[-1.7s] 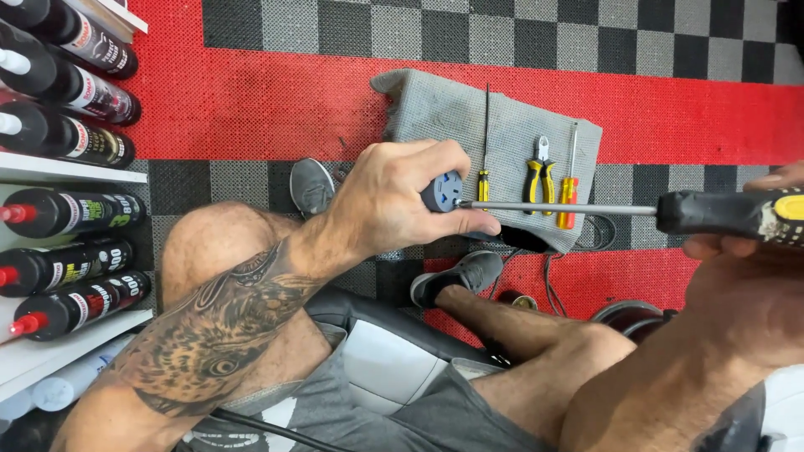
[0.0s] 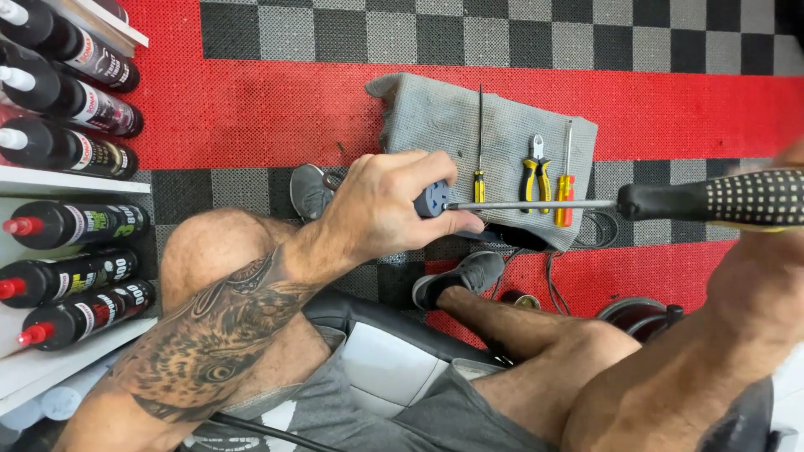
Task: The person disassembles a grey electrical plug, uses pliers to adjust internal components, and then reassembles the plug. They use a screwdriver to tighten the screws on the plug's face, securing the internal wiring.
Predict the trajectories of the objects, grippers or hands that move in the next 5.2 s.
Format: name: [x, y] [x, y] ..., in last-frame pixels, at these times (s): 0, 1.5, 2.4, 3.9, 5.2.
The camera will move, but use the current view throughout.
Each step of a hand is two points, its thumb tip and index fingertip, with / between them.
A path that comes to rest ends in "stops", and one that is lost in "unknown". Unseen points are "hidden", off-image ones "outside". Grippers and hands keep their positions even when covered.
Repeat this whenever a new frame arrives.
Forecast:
large black and yellow screwdriver: [634, 202] [619, 192] [588, 215] outside outside
grey and orange socket connector on black cord: [435, 198] [427, 191] [422, 192] [480, 397] [473, 395]
left hand: [480, 228]/[442, 186] [473, 221]/[437, 179] [453, 237]/[426, 176] [492, 417]/[488, 380] [488, 417]/[474, 374]
right hand: outside/[748, 183] [729, 206]/[783, 129] [633, 256]/[664, 198] outside outside

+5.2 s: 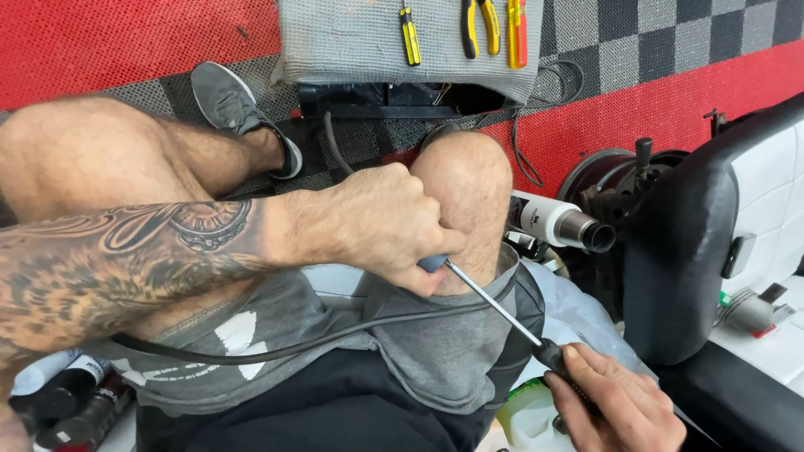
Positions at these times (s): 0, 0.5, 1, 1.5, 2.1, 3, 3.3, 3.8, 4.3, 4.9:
large black and yellow screwdriver: [546, 352] [554, 342] [492, 300] [481, 282] [493, 282] [495, 274] [485, 277] [496, 271] [483, 286] [473, 270]
grey and orange socket connector on black cord: [431, 261] [431, 252] [430, 85] [435, 79] [464, 85] [430, 66] [431, 68] [421, 57] [431, 61] [420, 37]
left hand: [450, 279]/[429, 240] [447, 267]/[437, 233] [443, 19]/[460, 68] [449, 14]/[461, 59] [495, 25]/[483, 67] [459, 19]/[450, 54] [467, 20]/[462, 57] [457, 7]/[460, 68] [481, 33]/[467, 69] outside/[449, 16]
right hand: [548, 370]/[568, 353] [576, 359]/[557, 352] [485, 336]/[514, 313] [474, 320]/[503, 295] [482, 311]/[515, 307] [493, 304]/[521, 295] [469, 311]/[511, 286] [484, 303]/[521, 289] [504, 323]/[484, 312] [478, 305]/[498, 281]

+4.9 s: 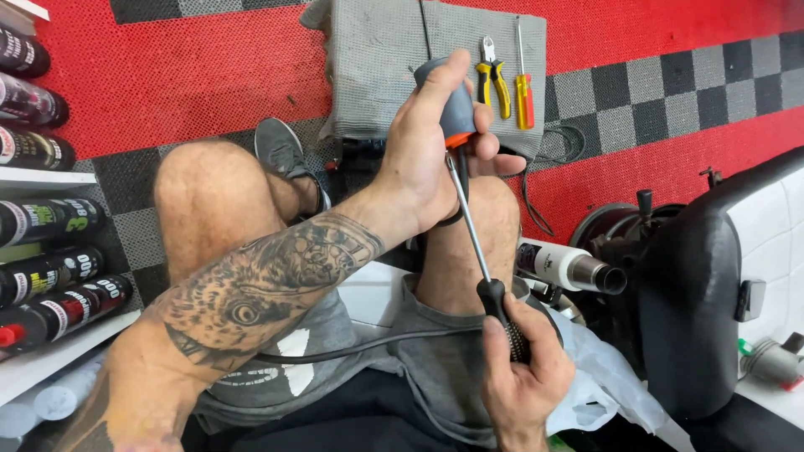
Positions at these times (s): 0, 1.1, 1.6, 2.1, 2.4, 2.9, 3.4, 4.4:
large black and yellow screwdriver: [490, 290] [478, 275] [467, 277] [475, 286] [484, 271] [469, 277] [475, 283] [474, 296]
grey and orange socket connector on black cord: [452, 104] [438, 77] [445, 84] [450, 86] [451, 68] [430, 79] [436, 91] [427, 85]
left hand: [460, 54]/[472, 91] [458, 42]/[456, 70] [471, 52]/[466, 80] [479, 63]/[478, 85] [433, 18]/[476, 54] [464, 31]/[444, 72] [435, 21]/[451, 72] [400, 12]/[449, 68]
right hand: [495, 321]/[512, 300] [469, 321]/[505, 298] [474, 311]/[486, 296] [498, 311]/[478, 318] [476, 307]/[507, 286] [461, 309]/[483, 297] [471, 307]/[495, 300] [477, 333]/[505, 315]

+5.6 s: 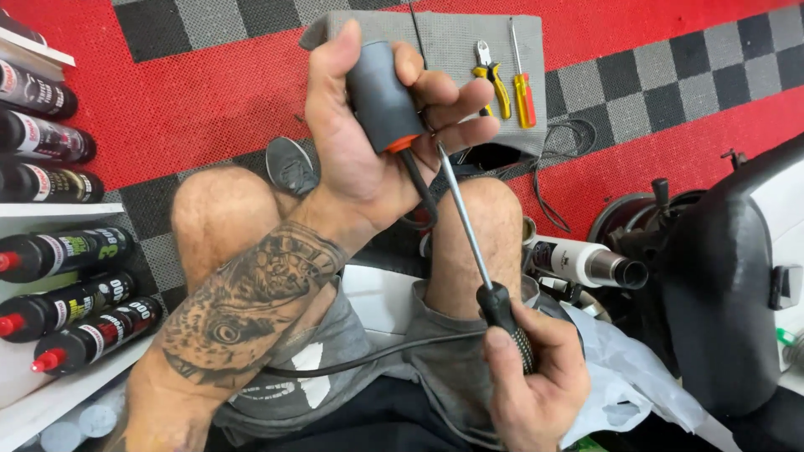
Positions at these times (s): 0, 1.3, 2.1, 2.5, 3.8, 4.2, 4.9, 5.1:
large black and yellow screwdriver: [492, 296] [479, 298] [544, 296] [483, 265] hidden [503, 343] [482, 306] [478, 296]
grey and orange socket connector on black cord: [383, 98] [391, 114] [251, 142] hidden hidden hidden hidden hidden
grey and orange pronged plug on black cord: hidden hidden hidden hidden [56, 220] [251, 218] [409, 147] [392, 147]
left hand: [351, 34]/[410, 81] [380, 56]/[423, 104] [224, 91]/[302, 108] [50, 231]/[98, 217] [42, 194]/[59, 172] [266, 177]/[262, 176] [416, 105]/[418, 108] [397, 107]/[396, 111]
right hand: [497, 336]/[515, 314] [480, 330]/[506, 314] [553, 321]/[540, 311] [463, 266]/[458, 253] unknown

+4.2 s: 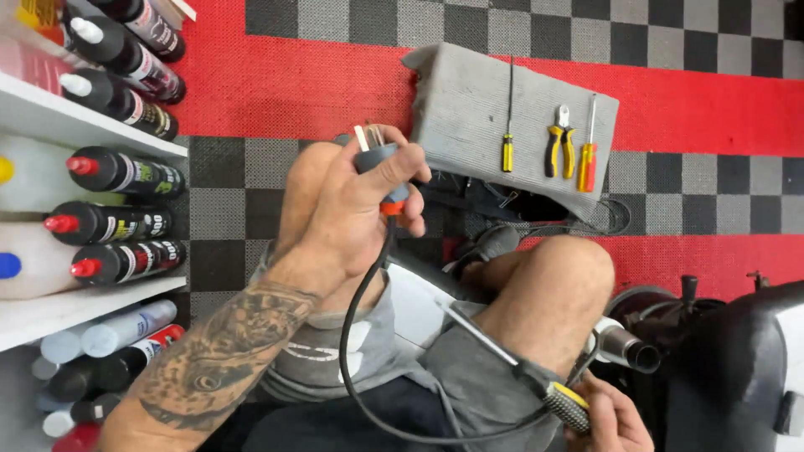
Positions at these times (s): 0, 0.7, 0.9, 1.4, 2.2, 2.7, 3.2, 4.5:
large black and yellow screwdriver: [524, 370] [528, 324] [526, 314] [524, 309] [528, 304] [512, 312] [533, 322] [512, 309]
grey and orange pronged plug on black cord: [383, 177] [513, 163] [501, 157] [497, 157] [493, 149] [499, 154] [492, 145] [486, 151]
left hand: [417, 146]/[401, 146] [535, 128]/[531, 133] [521, 125]/[514, 129] [517, 124]/[510, 129] [522, 131]/[513, 128] [523, 145]/[513, 137] [506, 118]/[509, 119] [505, 102]/[486, 125]
right hand: [589, 391]/[583, 375] [522, 356]/[551, 332] [518, 345]/[548, 323] [515, 339]/[545, 323] [518, 332]/[544, 319] [513, 335]/[528, 317] [523, 357]/[558, 339] [504, 338]/[529, 327]

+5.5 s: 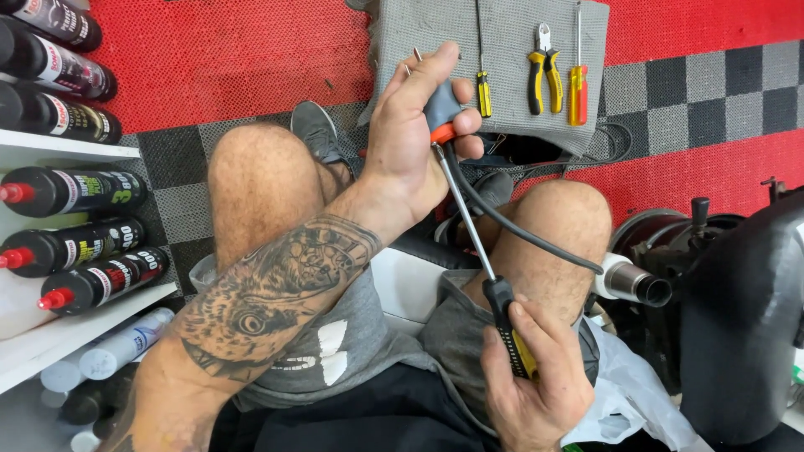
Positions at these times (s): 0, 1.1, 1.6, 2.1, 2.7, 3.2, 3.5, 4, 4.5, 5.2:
large black and yellow screwdriver: [496, 290] [480, 287] [486, 287] [475, 290] [469, 299] [460, 311] [478, 284] [464, 287] [457, 296] [498, 295]
grey and orange pronged plug on black cord: [440, 109] [447, 100] [444, 118] [446, 106] [439, 108] [448, 118] [423, 98] [420, 95] [427, 95] [421, 102]
left hand: [452, 46]/[433, 75] [440, 37]/[455, 64] [457, 69]/[463, 84] [434, 37]/[468, 71] [432, 56]/[456, 65] [439, 62]/[464, 75] [406, 45]/[432, 52] [401, 44]/[429, 49] [411, 44]/[442, 48] [405, 46]/[439, 56]
right hand: [494, 323]/[517, 310] [490, 317]/[498, 304] [488, 322]/[510, 303] [466, 321]/[498, 307] [476, 329]/[476, 301] [480, 327]/[445, 322] [475, 311]/[502, 296] [472, 314]/[477, 286] [480, 315]/[464, 316] [509, 331]/[518, 306]

